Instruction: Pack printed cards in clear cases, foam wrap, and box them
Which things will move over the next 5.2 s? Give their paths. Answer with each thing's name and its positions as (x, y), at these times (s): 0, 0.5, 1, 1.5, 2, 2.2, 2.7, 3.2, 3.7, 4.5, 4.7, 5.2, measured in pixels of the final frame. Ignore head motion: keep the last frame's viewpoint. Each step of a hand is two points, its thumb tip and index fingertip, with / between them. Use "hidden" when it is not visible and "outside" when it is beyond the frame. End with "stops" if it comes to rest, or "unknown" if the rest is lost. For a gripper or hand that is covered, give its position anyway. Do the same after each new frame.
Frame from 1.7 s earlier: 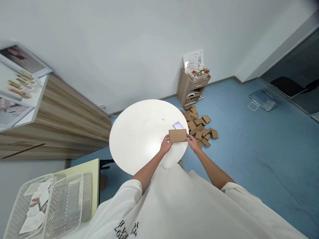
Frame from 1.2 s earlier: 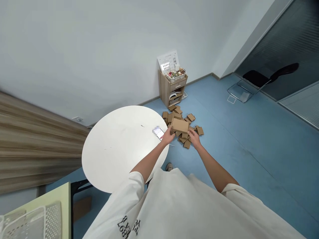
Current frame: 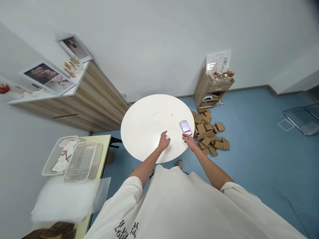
clear hinged plastic case: hidden hidden hidden hidden (81, 173) (80, 173) (86, 158) (128, 144) (158, 140) (162, 141) stops
left hand: (169, 139)/(167, 131) (133, 152)/(133, 144) (99, 164)/(99, 157) (71, 182)/(73, 174) (76, 178)/(78, 169) (75, 179)/(76, 169) (83, 163)/(83, 156) (124, 148)/(125, 141) (155, 144)/(154, 140) (159, 148)/(159, 142) stops
right hand: (183, 137)/(182, 135) (144, 146)/(145, 144) (105, 157)/(107, 154) (81, 168)/(80, 169) (83, 171)/(83, 172) (82, 172)/(82, 172) (86, 155)/(87, 154) (132, 143)/(133, 141) (163, 141)/(163, 140) (181, 136)/(181, 135) (186, 135)/(188, 131) (186, 134)/(190, 130)

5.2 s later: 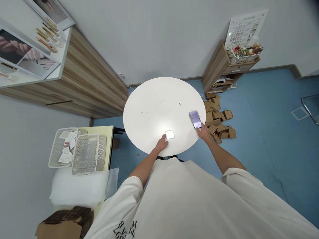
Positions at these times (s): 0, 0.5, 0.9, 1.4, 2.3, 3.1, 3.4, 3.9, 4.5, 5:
left hand: (168, 142)/(166, 135) (168, 143)/(166, 135) (168, 143)/(166, 135) (167, 143)/(165, 135) (167, 142)/(165, 135) (167, 143)/(166, 135) (167, 143)/(166, 135) (167, 142)/(166, 135) (167, 142)/(166, 135) (162, 136)/(161, 133)
right hand: (197, 128)/(202, 123) (198, 128)/(200, 123) (194, 123)/(197, 117) (192, 119)/(196, 113) (195, 122)/(199, 116) (197, 124)/(200, 119) (197, 125)/(200, 120) (179, 137)/(178, 132) (173, 139)/(172, 134) (170, 135)/(168, 133)

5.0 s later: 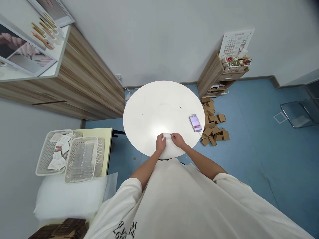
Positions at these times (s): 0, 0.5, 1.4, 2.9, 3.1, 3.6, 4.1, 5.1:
clear hinged plastic case: (167, 136) (167, 137) (166, 136) (164, 133) (164, 130) stops
left hand: (165, 138)/(164, 135) (164, 136)/(164, 135) (164, 138)/(163, 134) (158, 141)/(157, 137) (152, 142)/(150, 138) (123, 148)/(122, 144) (67, 162)/(69, 156) (51, 162)/(46, 158)
right hand: (173, 137)/(170, 135) (171, 135)/(168, 137) (171, 137)/(169, 135) (169, 136)/(167, 134) (163, 135)/(161, 133) (132, 142)/(128, 142) (87, 154)/(85, 154) (70, 155)/(68, 155)

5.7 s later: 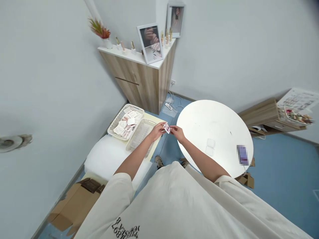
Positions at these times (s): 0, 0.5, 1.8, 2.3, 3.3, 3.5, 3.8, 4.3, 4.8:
clear hinged plastic case: (210, 147) (210, 147) (210, 147) (210, 147) (211, 148) (209, 148) (209, 148) (207, 147) (194, 139)
small printed card: (167, 128) (204, 139) (214, 151) (213, 150) (212, 149) (210, 148) (210, 148) (208, 147) (194, 139)
left hand: (165, 127)/(167, 123) (201, 137)/(199, 134) (214, 154)/(210, 150) (211, 147)/(209, 142) (209, 148)/(209, 145) (207, 151)/(208, 148) (206, 157)/(210, 152) (208, 159)/(209, 152) (194, 150)/(196, 143)
right hand: (170, 128)/(170, 127) (209, 141)/(207, 138) (218, 154)/(216, 153) (221, 150)/(219, 146) (224, 149)/(219, 147) (218, 153)/(216, 149) (216, 160)/(214, 152) (211, 159)/(210, 151) (197, 152)/(197, 143)

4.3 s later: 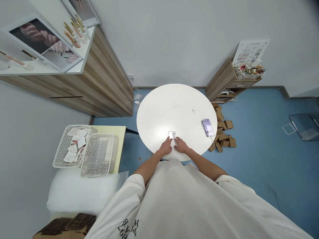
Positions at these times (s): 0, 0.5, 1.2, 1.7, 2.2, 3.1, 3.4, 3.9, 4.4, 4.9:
clear hinged plastic case: (172, 135) (158, 132) stops
small printed card: (172, 135) (158, 132) stops
white foam wrap sheet: hidden hidden hidden hidden hidden (108, 189) (106, 193) (118, 184) (150, 162) (171, 141)
left hand: (171, 148)/(173, 140) (156, 145)/(158, 137) (154, 155)/(155, 143) (157, 172)/(155, 160) (140, 192)/(138, 181) (98, 213)/(99, 202) (95, 216)/(98, 207) (117, 221)/(122, 209) (141, 183)/(143, 173) (166, 155)/(167, 150)
right hand: (175, 147)/(174, 138) (160, 145)/(160, 135) (162, 153)/(163, 143) (167, 165)/(165, 156) (151, 181)/(148, 174) (114, 210)/(113, 201) (111, 210)/(111, 202) (122, 193)/(122, 185) (162, 162)/(160, 154) (184, 134)/(181, 132)

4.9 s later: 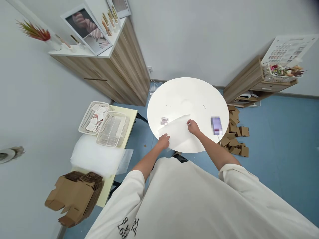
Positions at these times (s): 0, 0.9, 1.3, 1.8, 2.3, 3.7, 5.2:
clear hinged plastic case: (164, 121) (164, 121) (165, 121) (166, 121) (181, 123) (180, 124) (178, 130)
small printed card: (164, 121) (164, 121) (165, 121) (166, 121) (181, 123) (180, 124) hidden
white foam wrap sheet: (175, 131) (181, 120) (181, 119) (181, 119) (181, 119) (181, 117) (179, 121)
left hand: (168, 142)/(170, 138) (181, 136)/(181, 130) (163, 124)/(166, 121) (165, 124)/(166, 120) (179, 125)/(182, 122) (174, 123)/(176, 124) (176, 132)/(178, 129)
right hand: (190, 126)/(187, 124) (187, 135)/(185, 131) (186, 134)/(184, 131) (187, 137)/(184, 134) (188, 138)/(184, 134) (186, 129)/(186, 129) (182, 132)/(179, 131)

